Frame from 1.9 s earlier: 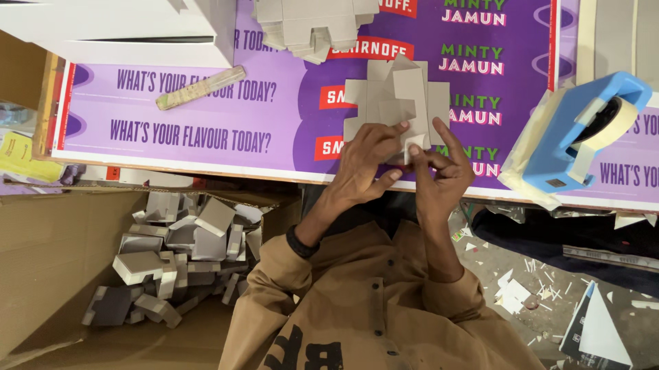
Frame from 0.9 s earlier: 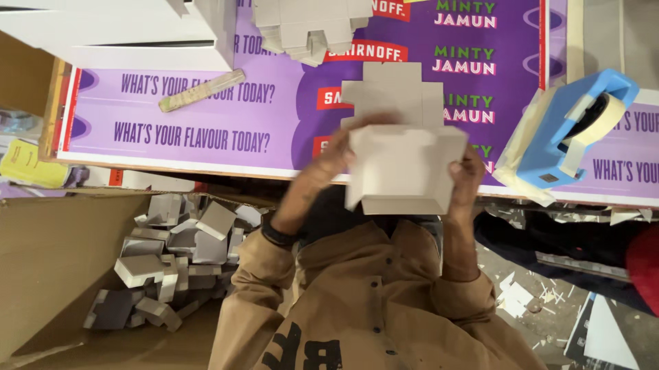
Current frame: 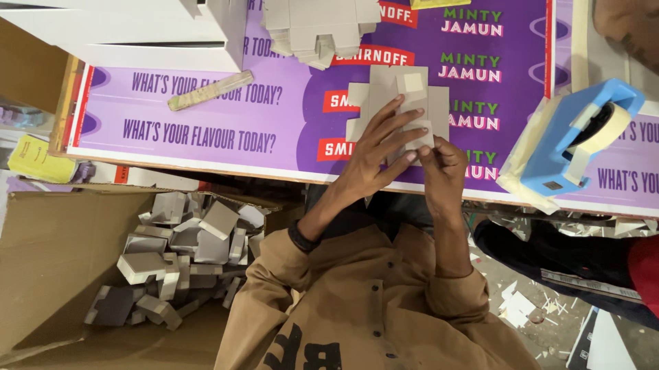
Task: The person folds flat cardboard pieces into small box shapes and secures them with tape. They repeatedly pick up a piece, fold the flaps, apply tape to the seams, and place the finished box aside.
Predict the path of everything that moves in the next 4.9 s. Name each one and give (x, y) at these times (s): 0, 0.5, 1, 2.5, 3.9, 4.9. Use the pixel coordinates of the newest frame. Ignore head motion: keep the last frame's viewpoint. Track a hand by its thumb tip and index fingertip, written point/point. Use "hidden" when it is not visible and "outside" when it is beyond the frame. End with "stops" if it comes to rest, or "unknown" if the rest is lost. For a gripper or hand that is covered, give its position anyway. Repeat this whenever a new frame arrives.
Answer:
small piece of masking tape: hidden hidden hidden outside (496, 119) (439, 131)
left hand: (411, 154)/(423, 133) (413, 153)/(420, 139) (416, 153)/(423, 140) (408, 151)/(415, 145) (411, 154)/(414, 132) (412, 148)/(417, 129)
right hand: (421, 148)/(415, 143) (422, 152)/(430, 143) (427, 171)/(450, 147) (587, 175)/outside (426, 166)/(500, 121) (407, 152)/(442, 118)

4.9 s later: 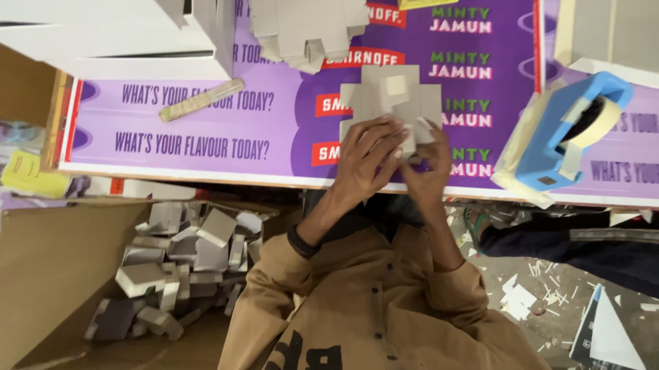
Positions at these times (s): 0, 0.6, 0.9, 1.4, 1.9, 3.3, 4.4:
grey folded cardboard box with tape patch: (397, 115) (389, 114) (394, 108) (399, 113) (397, 113) (215, 206) hidden
grey die-cut cardboard box blank: (371, 101) (371, 101) (371, 101) (371, 101) (371, 101) (371, 101) (403, 163)
small piece of masking tape: (424, 132) (411, 131) (426, 128) (418, 149) hidden hidden hidden
left hand: (398, 150)/(401, 132) (384, 158)/(384, 143) (399, 149)/(397, 138) (395, 147)/(398, 140) (405, 159)/(408, 134) (343, 144)/(343, 118) (376, 156)/(366, 137)
right hand: (395, 155)/(426, 119) (398, 154)/(419, 116) (405, 150)/(426, 117) (415, 155)/(434, 135) (408, 151)/(435, 116) (282, 251)/(281, 202) (424, 149)/(418, 137)

